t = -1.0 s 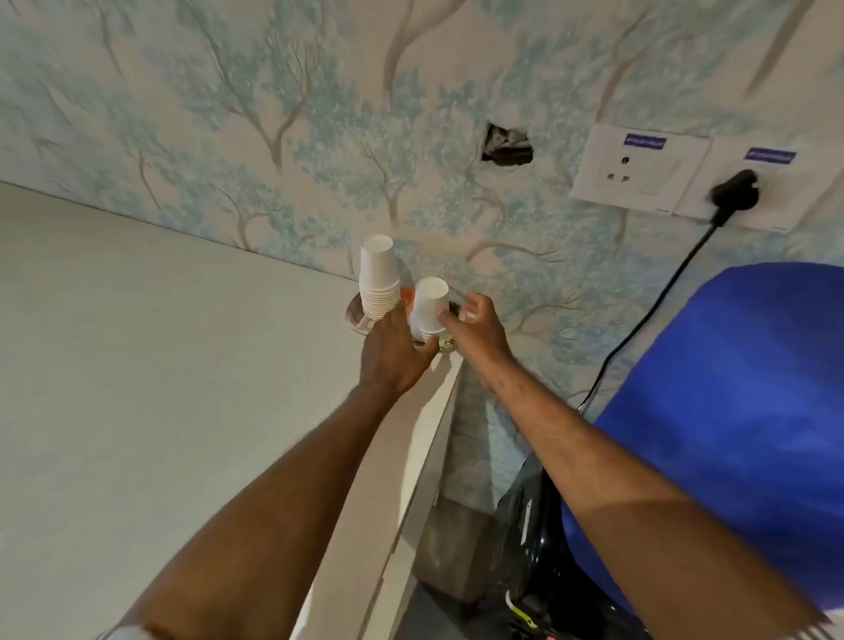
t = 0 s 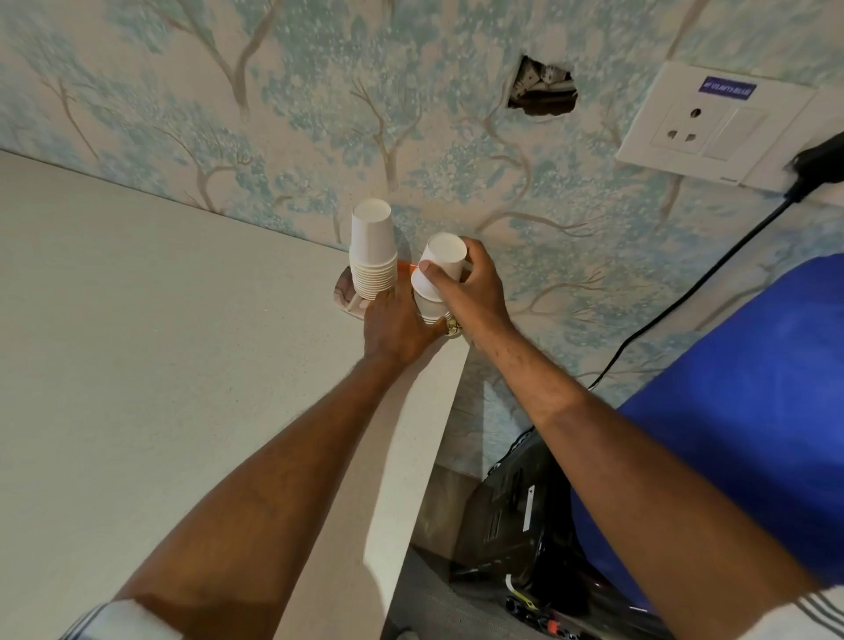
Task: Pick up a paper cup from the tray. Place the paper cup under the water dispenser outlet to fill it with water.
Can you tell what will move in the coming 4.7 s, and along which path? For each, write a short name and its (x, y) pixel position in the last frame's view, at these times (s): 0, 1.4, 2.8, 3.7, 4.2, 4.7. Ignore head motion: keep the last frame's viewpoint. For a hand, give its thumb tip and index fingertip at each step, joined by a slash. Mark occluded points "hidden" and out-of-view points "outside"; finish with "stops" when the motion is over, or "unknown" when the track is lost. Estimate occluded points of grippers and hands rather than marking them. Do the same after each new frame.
white paper cup: (440, 264) outside (565, 639) outside stops
left hand: (463, 322)/(417, 266) outside (560, 608)/(558, 566) stops
right hand: (422, 265)/(449, 243) outside outside/(572, 623) outside outside outside

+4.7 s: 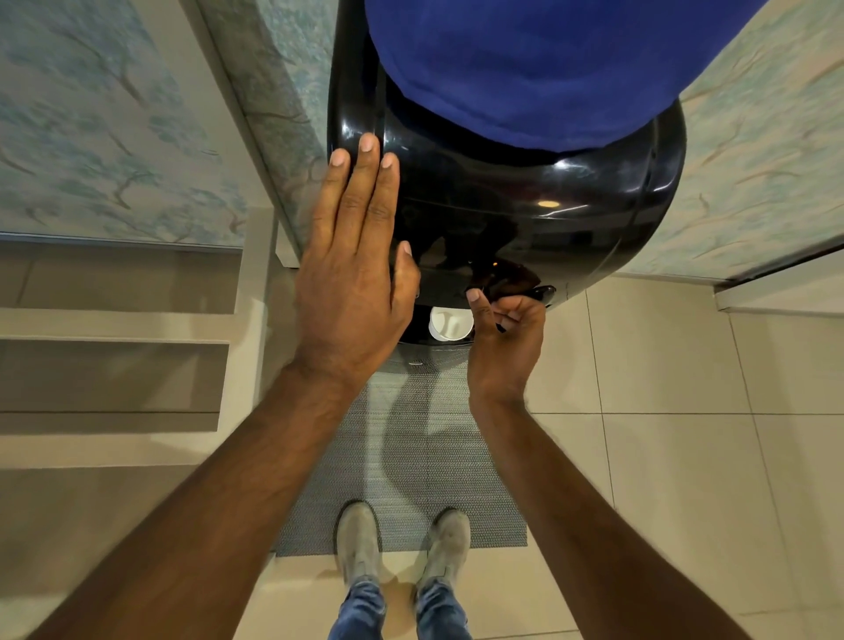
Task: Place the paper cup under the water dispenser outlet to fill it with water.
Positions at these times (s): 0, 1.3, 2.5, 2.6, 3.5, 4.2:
right hand: (476, 295)/(499, 306) (473, 292)/(499, 304) (474, 293)/(499, 306) (474, 293)/(498, 305) (440, 352)/(476, 344) (429, 332)/(466, 305)

